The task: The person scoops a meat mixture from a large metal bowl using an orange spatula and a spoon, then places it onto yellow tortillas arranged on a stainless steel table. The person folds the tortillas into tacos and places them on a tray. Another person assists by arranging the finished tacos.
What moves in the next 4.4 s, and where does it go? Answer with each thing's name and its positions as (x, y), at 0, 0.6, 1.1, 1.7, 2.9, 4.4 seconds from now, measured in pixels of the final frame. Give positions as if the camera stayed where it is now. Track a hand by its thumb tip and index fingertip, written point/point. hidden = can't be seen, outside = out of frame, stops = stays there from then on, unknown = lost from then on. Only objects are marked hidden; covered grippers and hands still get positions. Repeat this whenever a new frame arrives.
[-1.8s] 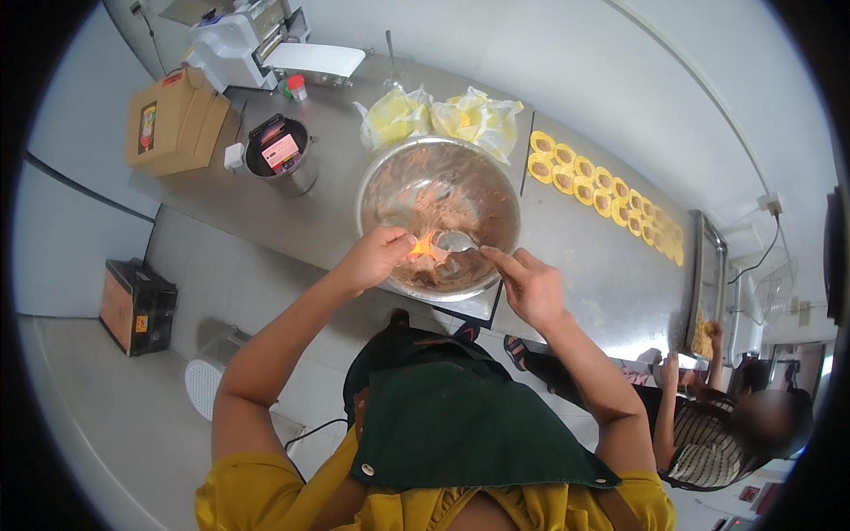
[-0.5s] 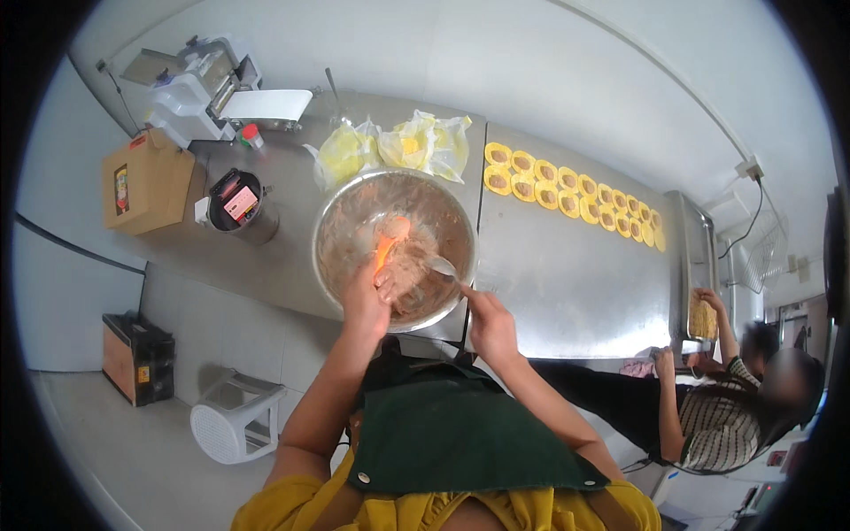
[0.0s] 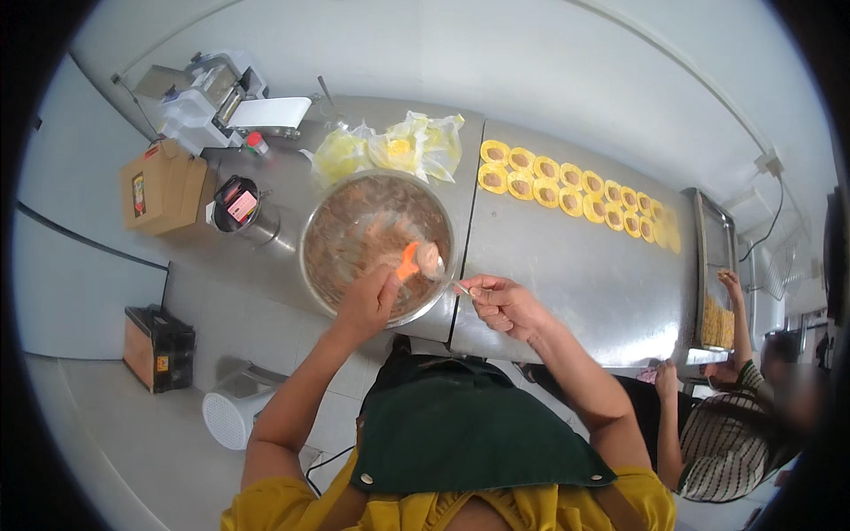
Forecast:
orange plastic scoop: (413, 259) (407, 253) (377, 241) (379, 237) (358, 237) (441, 236)
metal spoon: (449, 279) (451, 263) (434, 238) (410, 243) (413, 234) (485, 238)
left hand: (393, 278)/(390, 283) (384, 261)/(394, 270) (370, 257)/(372, 265) (364, 258)/(365, 261) (349, 248)/(344, 254) (426, 253)/(419, 263)
right hand: (475, 292)/(461, 291) (479, 302)/(470, 281) (462, 269)/(455, 251) (423, 251)/(422, 250) (426, 244)/(422, 236) (522, 280)/(514, 264)

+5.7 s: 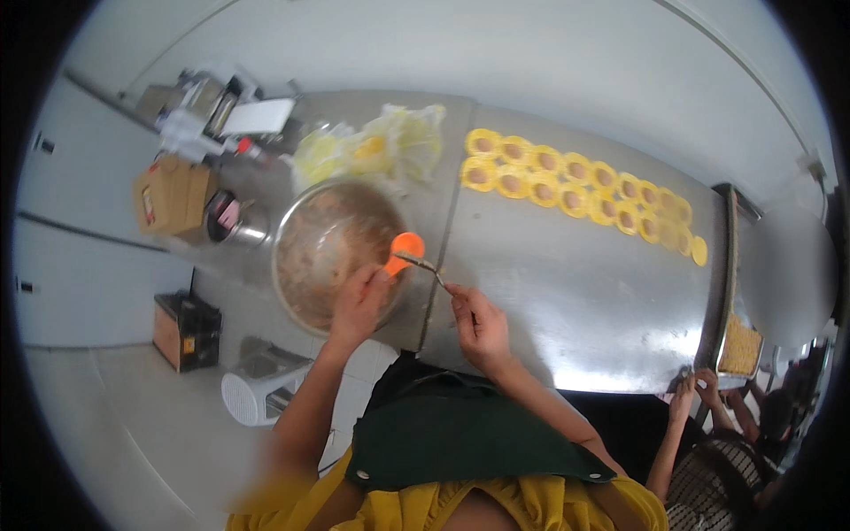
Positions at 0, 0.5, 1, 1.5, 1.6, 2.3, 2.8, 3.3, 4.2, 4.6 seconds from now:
orange plastic scoop: (404, 251) (303, 285) (346, 308) (353, 311) (350, 313) (281, 287) (283, 285) (291, 272) (443, 241) (352, 257)
metal spoon: (425, 265) (429, 242) (440, 243) (440, 244) (440, 245) (354, 283) (355, 279) (357, 271) (659, 254) (683, 247)
left hand: (381, 274)/(385, 281) (320, 297)/(319, 292) (351, 319)/(353, 315) (361, 332)/(360, 327) (358, 334)/(358, 329) (306, 281)/(311, 295) (315, 286)/(313, 289) (318, 276)/(328, 287) (407, 266)/(403, 271) (321, 277)/(327, 296)
right hand: (465, 304)/(456, 286) (419, 270)/(431, 275) (415, 269)/(418, 281) (414, 270)/(417, 282) (414, 269)/(417, 283) (394, 313)/(365, 288) (381, 301)/(365, 278) (381, 312)/(371, 287) (658, 305)/(661, 282) (666, 272)/(667, 264)

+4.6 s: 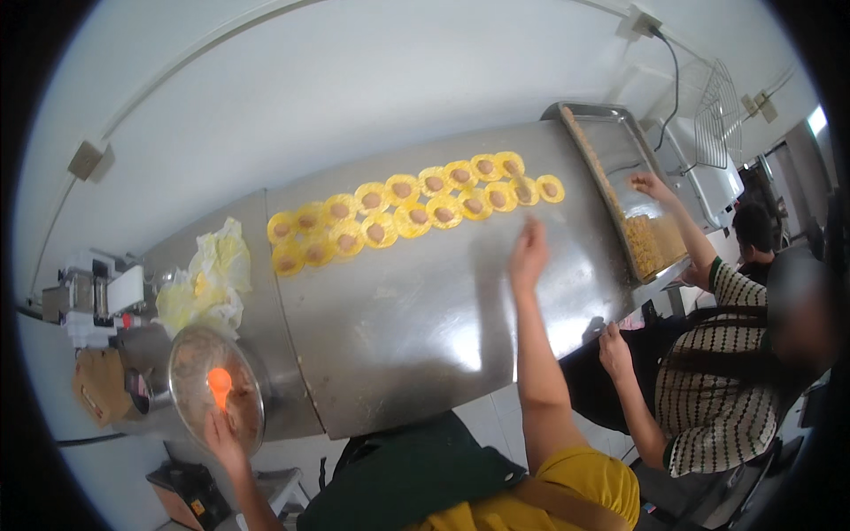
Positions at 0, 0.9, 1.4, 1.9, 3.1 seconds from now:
orange plastic scoop: (219, 386) (241, 382) (270, 403) (265, 416) (240, 411)
metal spoon: (526, 202) (267, 353) (269, 359) (274, 356) (243, 376)
left hand: (214, 410)/(228, 422) (252, 404)/(249, 392) (268, 413)/(270, 408) (271, 435)/(269, 434) (156, 480)/(158, 470)
right hand: (521, 237)/(519, 227) (273, 375)/(287, 388) (269, 378)/(280, 391) (274, 377)/(281, 385) (211, 417)/(206, 398)

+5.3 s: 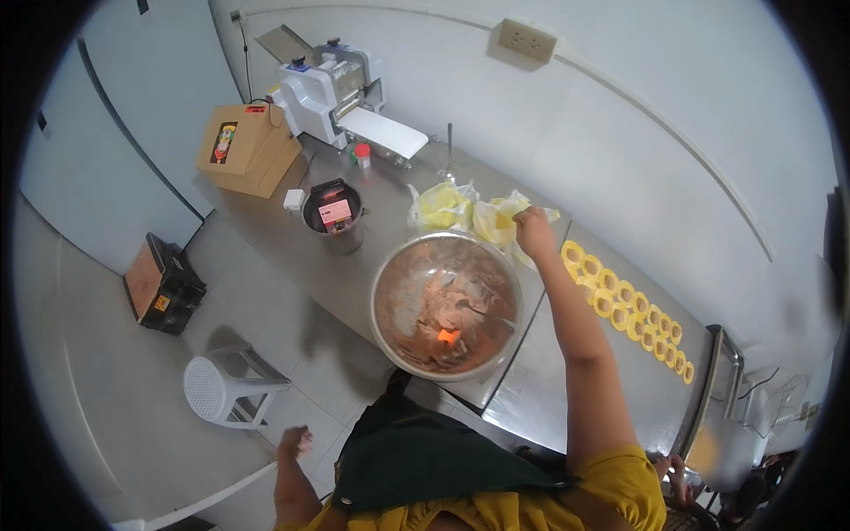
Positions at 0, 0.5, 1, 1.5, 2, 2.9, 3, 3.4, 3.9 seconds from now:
round yellow tortilla: hidden hidden hidden hidden (558, 378) (550, 300) stops
round yellow tortilla: hidden hidden (548, 220) (624, 356) (561, 374) (508, 349) (515, 345) (559, 357) (535, 398)
left hand: (306, 425)/(307, 428) (283, 384)/(286, 385) (333, 246)/(334, 233) (614, 377)/(616, 363) (559, 375)/(558, 373) (495, 339)/(500, 337) (502, 340)/(509, 339) (550, 365)/(554, 363) (528, 393)/(528, 391)
right hand: (523, 225)/(518, 219) (493, 233)/(495, 228) (567, 220)/(561, 222) (622, 366)/(621, 369) (583, 378)/(581, 380) (550, 305)/(554, 297) (556, 320)/(558, 313) (560, 369)/(560, 357) (587, 368)/(582, 367)

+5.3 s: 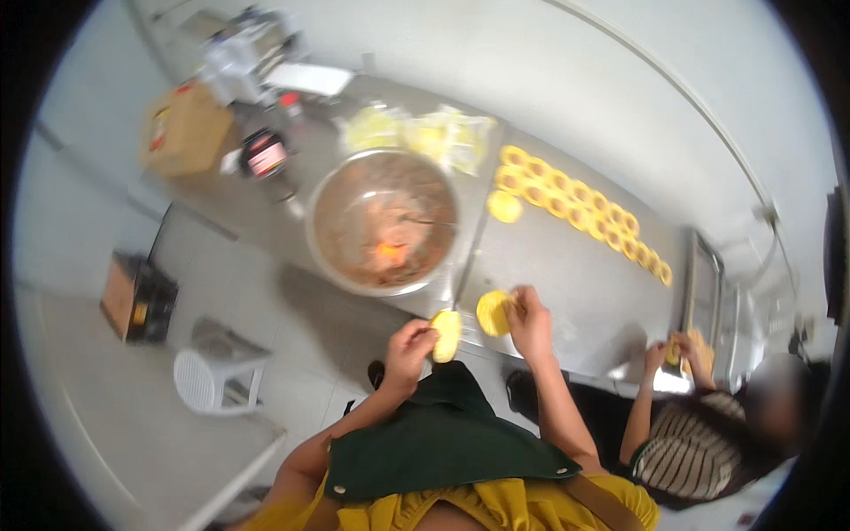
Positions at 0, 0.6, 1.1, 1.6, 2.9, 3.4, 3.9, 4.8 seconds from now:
round yellow tortilla: (494, 313) (531, 224) (542, 223) (532, 225) (540, 215) stops
round yellow tortilla: (445, 335) (470, 302) (476, 299) (484, 303) (507, 263) (526, 256) (553, 255) (524, 261)
left hand: (442, 334)/(445, 330) (467, 295)/(468, 292) (475, 288)/(476, 288) (484, 291)/(485, 293) (524, 238)/(524, 224) (529, 219)/(532, 224) (552, 260)/(550, 248) (518, 247)/(523, 246)
right hand: (510, 302)/(515, 297) (540, 223)/(547, 217) (514, 218)/(514, 206) (546, 228)/(549, 224) (562, 231)/(565, 228) (554, 252)/(550, 246) (568, 261)/(564, 258) (552, 276)/(551, 274)

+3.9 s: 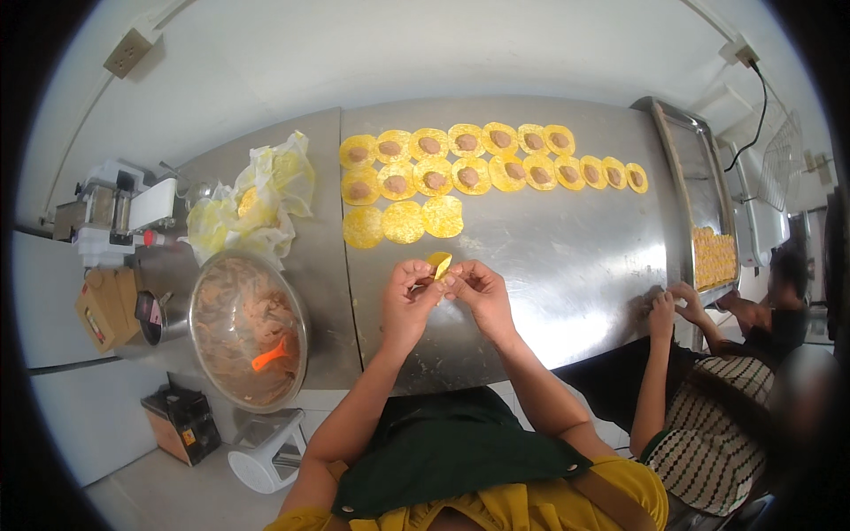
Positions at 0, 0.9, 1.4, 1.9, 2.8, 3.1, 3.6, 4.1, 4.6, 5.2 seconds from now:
round yellow tortilla: hidden (452, 286) (477, 216) stops
round yellow tortilla: (440, 265) (410, 288) (410, 293) (445, 275) (507, 210) (515, 211) stops
small stack of yellow tortillas: hidden hidden hidden hidden (246, 205) (246, 205) (249, 197) (252, 189) (324, 298) (500, 312)
left hand: (434, 281)/(427, 265) (388, 284)/(396, 276) (383, 289)/(388, 282) (422, 268)/(428, 259) (460, 275)/(465, 252) (365, 375)/(367, 350) (204, 414)/(204, 405) (197, 385)/(197, 373) (339, 335)/(332, 295) (493, 313)/(492, 301)
right hand: (453, 275)/(449, 271) (462, 278)/(461, 273) (492, 210)/(494, 206) (468, 257)/(464, 249) (494, 212)/(496, 202) (343, 212)/(339, 203) (274, 196)/(273, 188) (269, 173)/(277, 171) (386, 277)/(384, 278) (513, 305)/(509, 305)

